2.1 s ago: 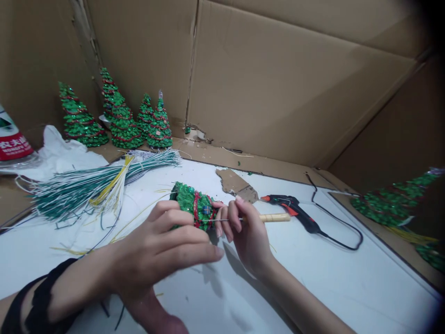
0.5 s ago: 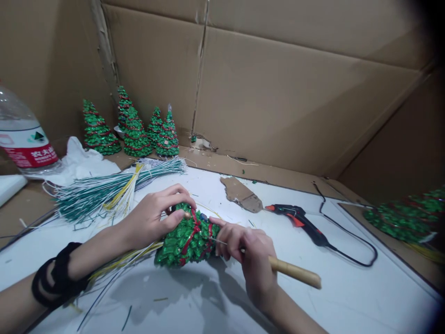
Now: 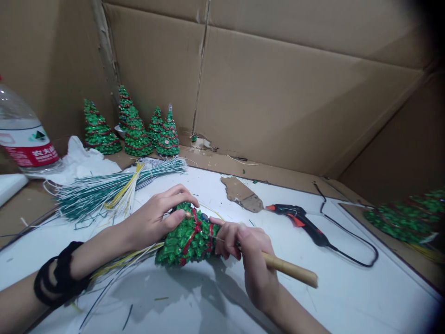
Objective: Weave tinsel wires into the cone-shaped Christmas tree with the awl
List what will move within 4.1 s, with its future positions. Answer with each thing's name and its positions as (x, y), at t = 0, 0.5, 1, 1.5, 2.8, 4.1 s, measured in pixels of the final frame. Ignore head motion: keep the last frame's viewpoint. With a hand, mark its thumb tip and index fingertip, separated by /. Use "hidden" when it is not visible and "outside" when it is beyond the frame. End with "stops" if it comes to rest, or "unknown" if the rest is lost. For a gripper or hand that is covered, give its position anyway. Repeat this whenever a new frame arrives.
wooden-handled awl: (273, 262) (246, 303) (220, 311) (207, 310) (237, 297) (232, 295)
right hand: (241, 223)/(238, 263) (215, 257)/(223, 284) (200, 263)/(202, 282) (190, 256)/(195, 269) (213, 250)/(215, 280) (208, 248)/(209, 272)

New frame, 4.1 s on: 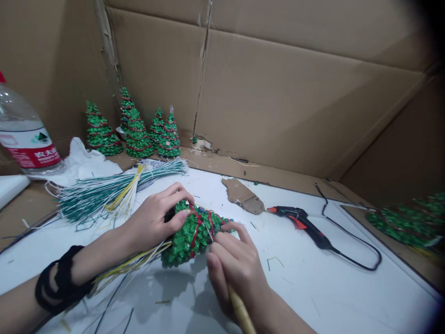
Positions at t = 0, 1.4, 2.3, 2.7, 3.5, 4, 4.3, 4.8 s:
wooden-handled awl: (235, 299) (230, 301) (245, 298) (223, 313) (245, 296) (221, 300) (218, 298) (214, 296)
right hand: (211, 250)/(211, 275) (210, 253)/(211, 277) (220, 255)/(224, 280) (203, 264)/(205, 278) (219, 251)/(225, 283) (202, 254)/(202, 272) (200, 254)/(199, 270) (197, 255)/(197, 274)

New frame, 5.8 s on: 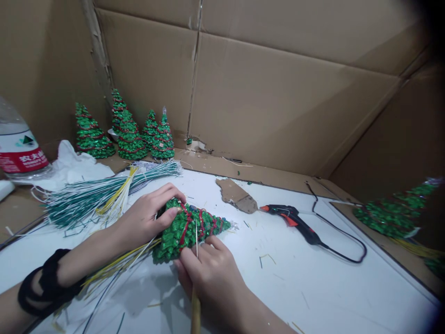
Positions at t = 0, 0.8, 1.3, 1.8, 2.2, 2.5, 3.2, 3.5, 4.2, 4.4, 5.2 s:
wooden-handled awl: (196, 297) (220, 254) (217, 256) (261, 244) (267, 247) (261, 244) (258, 235) (258, 246) (203, 302) (198, 307) (229, 301)
left hand: (181, 207)/(185, 207) (183, 213)/(184, 213) (183, 213)/(185, 214) (184, 220)/(189, 215) (185, 221)/(189, 217) (185, 220)/(189, 216) (185, 220)/(189, 216) (184, 218)/(188, 217) (181, 211)/(183, 214) stops
right hand: (183, 258)/(186, 275) (202, 227)/(199, 226) (202, 230)/(194, 229) (235, 209)/(223, 214) (237, 214)/(234, 253) (233, 211)/(231, 250) (233, 208)/(231, 247) (234, 216)/(231, 252) (186, 262)/(191, 273) (183, 258)/(188, 269) (207, 256)/(208, 282)

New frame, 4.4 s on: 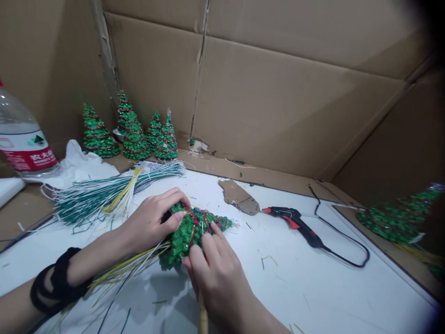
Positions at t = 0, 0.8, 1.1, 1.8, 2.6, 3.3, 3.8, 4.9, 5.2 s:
green Christmas tree with red trim and trailing wires: (189, 236) (184, 238) (184, 238) (189, 232) (190, 237) (190, 237) (191, 249) (182, 237) (182, 236)
wooden-handled awl: (202, 304) (233, 299) (249, 280) (203, 300) (244, 281) (243, 279) (261, 228) (222, 240) (216, 239)
left hand: (186, 211)/(188, 214) (186, 210)/(190, 214) (186, 212)/(191, 214) (187, 207)/(189, 208) (191, 212)/(192, 214) (188, 213)/(193, 214) (190, 234)/(198, 228) (183, 207)/(189, 213) (182, 207)/(189, 212)
right hand: (188, 256)/(192, 268) (211, 256)/(212, 281) (219, 239)/(224, 271) (192, 250)/(194, 265) (217, 240)/(229, 275) (216, 238)/(218, 271) (231, 209)/(237, 247) (227, 253)/(226, 246) (220, 241)/(205, 229)

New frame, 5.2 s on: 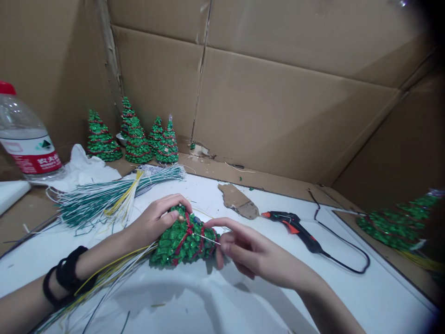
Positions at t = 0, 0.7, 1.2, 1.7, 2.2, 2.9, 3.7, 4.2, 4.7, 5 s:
wooden-handled awl: (216, 242) (208, 239) (207, 236) stops
right hand: (220, 244)/(205, 232) (214, 244)/(195, 229) (211, 241)/(194, 226) (219, 245)/(199, 233) (240, 256)/(204, 231) (231, 230)/(225, 248) (216, 235)/(215, 247) (223, 239)/(221, 249) (234, 244)/(224, 253) (233, 245)/(223, 253)

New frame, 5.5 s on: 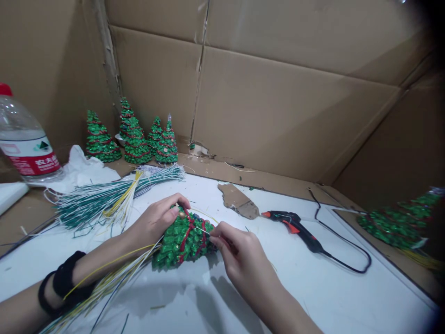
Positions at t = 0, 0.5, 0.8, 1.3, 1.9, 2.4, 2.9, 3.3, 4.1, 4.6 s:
wooden-handled awl: (209, 234) (213, 222) (208, 232) (208, 232) (209, 234) (208, 234) (214, 231) (211, 230) hidden hidden
left hand: (182, 206)/(187, 213) (184, 207)/(187, 214) (184, 211)/(188, 215) (186, 215)/(190, 218) stops
right hand: (217, 238)/(217, 252) (225, 229)/(218, 237) (229, 229)/(216, 239) (231, 230)/(218, 241) (236, 244)/(221, 250) (230, 248)/(213, 246) (226, 233)/(220, 243) (226, 232)/(218, 242) (218, 234)/(202, 225) (214, 235)/(201, 232)

